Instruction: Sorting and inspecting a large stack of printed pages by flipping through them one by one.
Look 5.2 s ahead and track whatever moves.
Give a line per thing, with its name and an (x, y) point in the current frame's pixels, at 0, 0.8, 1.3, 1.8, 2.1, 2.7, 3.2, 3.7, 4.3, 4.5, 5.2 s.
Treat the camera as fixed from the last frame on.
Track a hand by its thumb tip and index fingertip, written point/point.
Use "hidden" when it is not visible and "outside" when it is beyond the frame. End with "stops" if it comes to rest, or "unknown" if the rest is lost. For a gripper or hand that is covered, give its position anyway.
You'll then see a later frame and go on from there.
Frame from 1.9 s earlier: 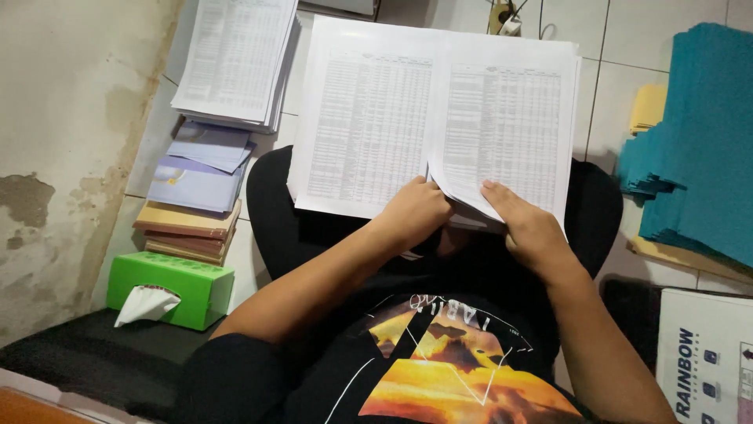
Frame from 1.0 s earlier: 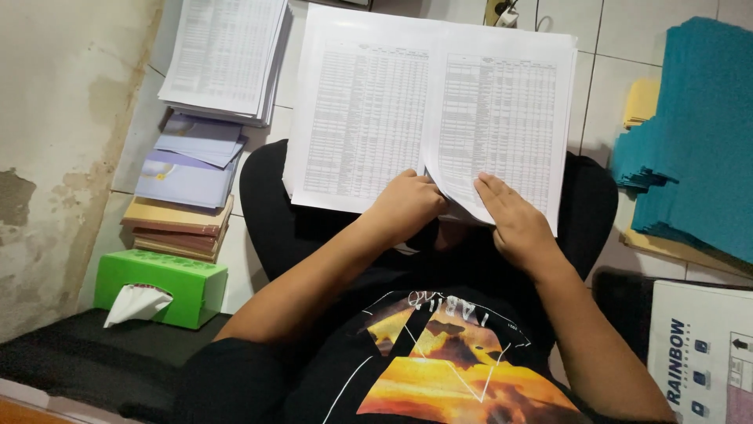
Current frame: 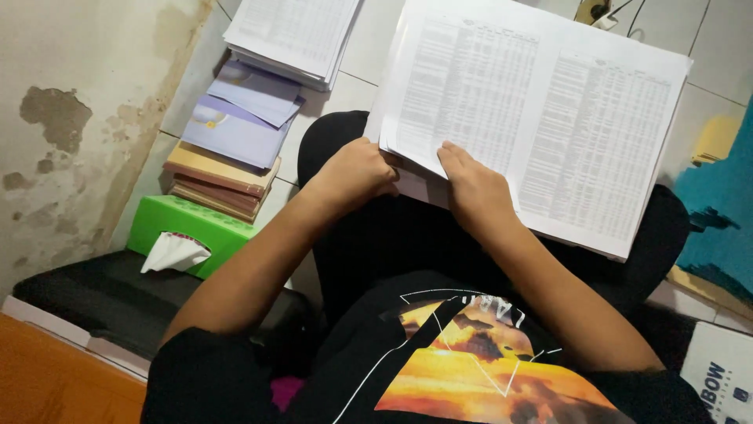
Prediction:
bundle of printed pages: (465, 100) (473, 101) outside (603, 139) (606, 150) (623, 118) (457, 106) (448, 106) (453, 116) (600, 76) (591, 148)
left hand: (401, 194)/(384, 182) (437, 149)/(438, 147) (548, 220)/(543, 207) (519, 233)/(515, 222) (540, 217)/(538, 219) (413, 185)/(409, 162) (389, 200)/(373, 188) (377, 182)/(376, 188) (410, 147)/(417, 149) (514, 173)/(525, 158) (508, 215)/(503, 220)
right hand: (453, 174)/(442, 152) (427, 191)/(438, 152) outside (588, 225)/(569, 190) (581, 243)/(568, 198) (653, 191)/(645, 192) (429, 187)/(423, 168) (435, 181)/(424, 158) (457, 183)/(440, 171) (653, 128)/(639, 130) (566, 224)/(563, 194)

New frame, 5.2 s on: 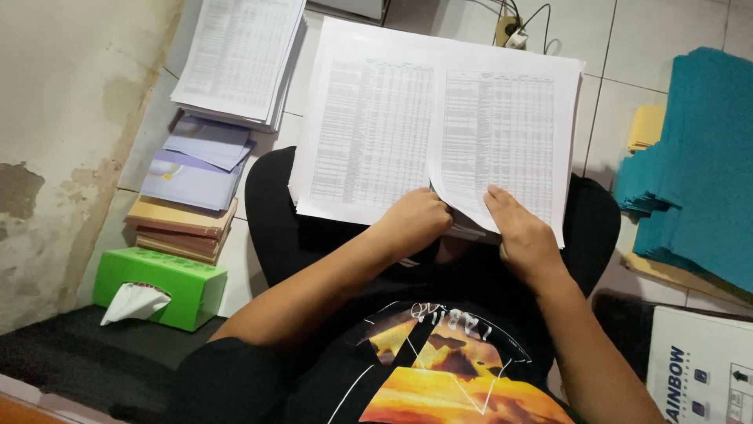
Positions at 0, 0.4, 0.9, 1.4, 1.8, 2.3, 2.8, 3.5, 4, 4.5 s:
bundle of printed pages: (504, 147) (492, 139) (372, 97) (376, 125) (556, 95) (515, 134) (512, 134) (377, 110) (369, 103) (533, 89)
left hand: (442, 220)/(438, 225) (452, 208)/(455, 203) (332, 217)/(331, 189) (336, 179)/(331, 187) (457, 208)/(457, 196) (443, 218)/(436, 210) (452, 200)/(448, 202) (332, 210)/(316, 192) (357, 153)/(366, 131) (451, 208)/(452, 198)
right hand: (495, 221)/(488, 193) (485, 223)/(486, 196) (379, 150)/(374, 132) (359, 201)/(368, 175) (636, 122)/(664, 115) (497, 212)/(482, 184) (492, 222)/(478, 186) (374, 167)/(364, 146) (390, 145)/(392, 161) (519, 164)/(511, 144)

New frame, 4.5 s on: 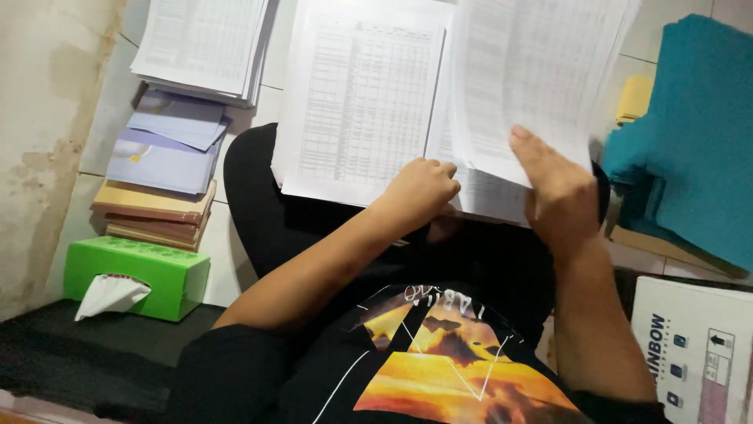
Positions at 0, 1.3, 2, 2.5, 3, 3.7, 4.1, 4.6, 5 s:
bundle of printed pages: (535, 77) (379, 63) (440, 63) (511, 105) (506, 113) (368, 89) (435, 71) (462, 137) (451, 107)
left hand: (446, 200)/(447, 190) (312, 204)/(315, 182) (383, 147)/(394, 134) (449, 203)/(447, 186) (416, 168)/(420, 150) (313, 172)/(307, 179) (308, 82)/(182, 23) (353, 127)/(353, 92) (340, 115)/(280, 72)
right hand: (519, 159)/(511, 137) (391, 139)/(382, 110) (473, 101)/(466, 108) (503, 190)/(488, 157) (517, 175)/(518, 170) (357, 166)/(348, 142) (499, 128)/(506, 121) (522, 165)/(537, 150) (547, 159)/(613, 113)

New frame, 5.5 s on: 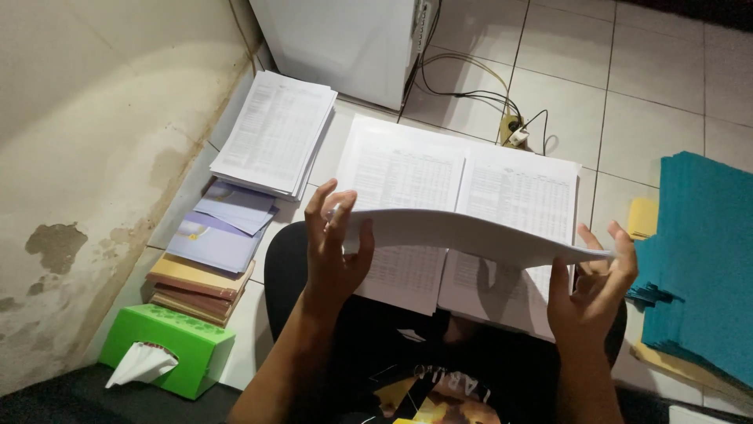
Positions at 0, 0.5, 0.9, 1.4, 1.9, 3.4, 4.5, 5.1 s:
bundle of printed pages: (468, 236) (471, 236) (470, 245) (473, 231) (474, 246) (491, 226) (279, 110) (280, 130)
left hand: (367, 220)/(354, 196) (366, 222)/(369, 203) (384, 234)/(356, 195) (370, 225)/(372, 209) (365, 222)/(364, 209) (394, 238)/(395, 230) (250, 175)/(236, 168) (260, 162)/(249, 170)
right hand: (557, 260)/(619, 236) (567, 255)/(604, 240) (552, 276)/(592, 226) (564, 263)/(588, 234) (547, 276)/(560, 253) (487, 272)/(483, 263) (396, 184)/(409, 200) (391, 185)/(403, 197)

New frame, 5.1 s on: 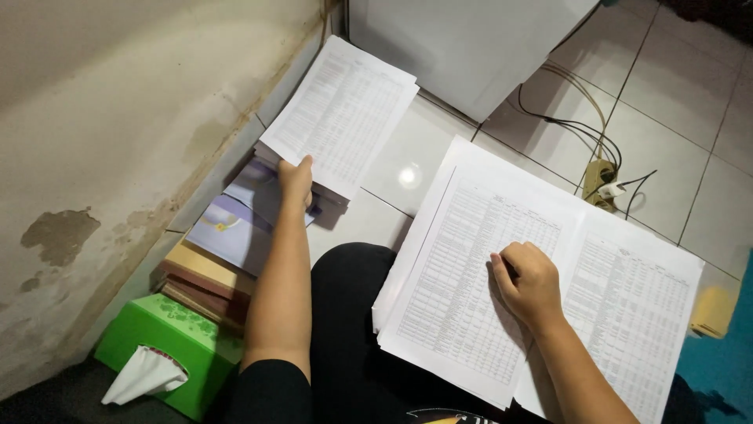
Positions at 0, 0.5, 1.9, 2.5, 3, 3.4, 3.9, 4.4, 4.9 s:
bundle of printed pages: (339, 115) (339, 132) stops
bundle of printed pages: (624, 330) (624, 330) (624, 330) (624, 330) (641, 336) (661, 329) (531, 292) (700, 323) (661, 351)
left hand: (310, 153)/(292, 157) (330, 234)/(315, 218) (560, 415)/(571, 408) outside (531, 412)/(522, 397) (444, 377)/(457, 335) (460, 378)/(460, 379) outside (561, 416)/(563, 416)
right hand: (494, 252)/(504, 269) (497, 261)/(504, 277) outside/(621, 404) outside/(627, 404) outside/(648, 406) outside/(657, 397) (486, 396)/(499, 352) outside outside/(625, 415)

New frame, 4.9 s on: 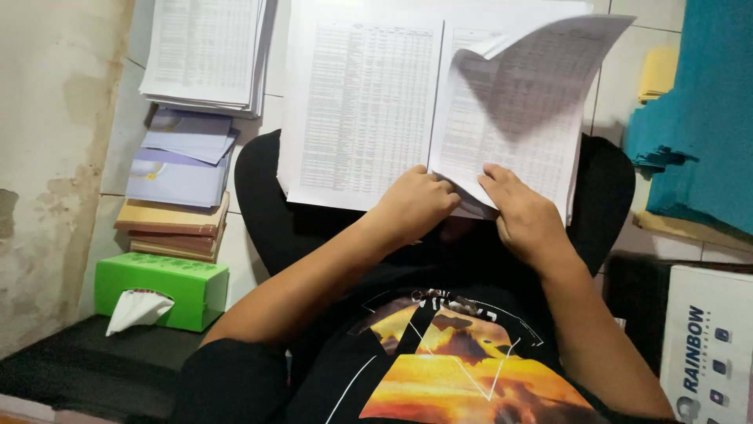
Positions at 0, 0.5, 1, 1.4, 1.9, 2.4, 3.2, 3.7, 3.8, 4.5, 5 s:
bundle of printed pages: (518, 112) (474, 83) (367, 106) (370, 105) (367, 106) (530, 49) (504, 116) (458, 50) (398, 48) (366, 106) (528, 72)
left hand: (443, 206)/(444, 205) (334, 209)/(319, 176) (318, 209)/(311, 199) (294, 194)/(302, 204) (324, 181)/(311, 186) (453, 190)/(448, 177) (442, 200)/(441, 204) (318, 206)/(313, 177) (314, 211)/(313, 182) (330, 153)/(324, 133) (448, 209)/(450, 197)
right hand: (509, 204)/(483, 176) (480, 135)/(475, 117) (361, 189)/(342, 161) (360, 190)/(341, 160) (345, 196)/(339, 164) (616, 79)/(600, 74) (500, 214)/(481, 170) (476, 132)/(479, 107) (413, 144)/(394, 106) (383, 170)/(360, 157) (518, 159)/(509, 131)

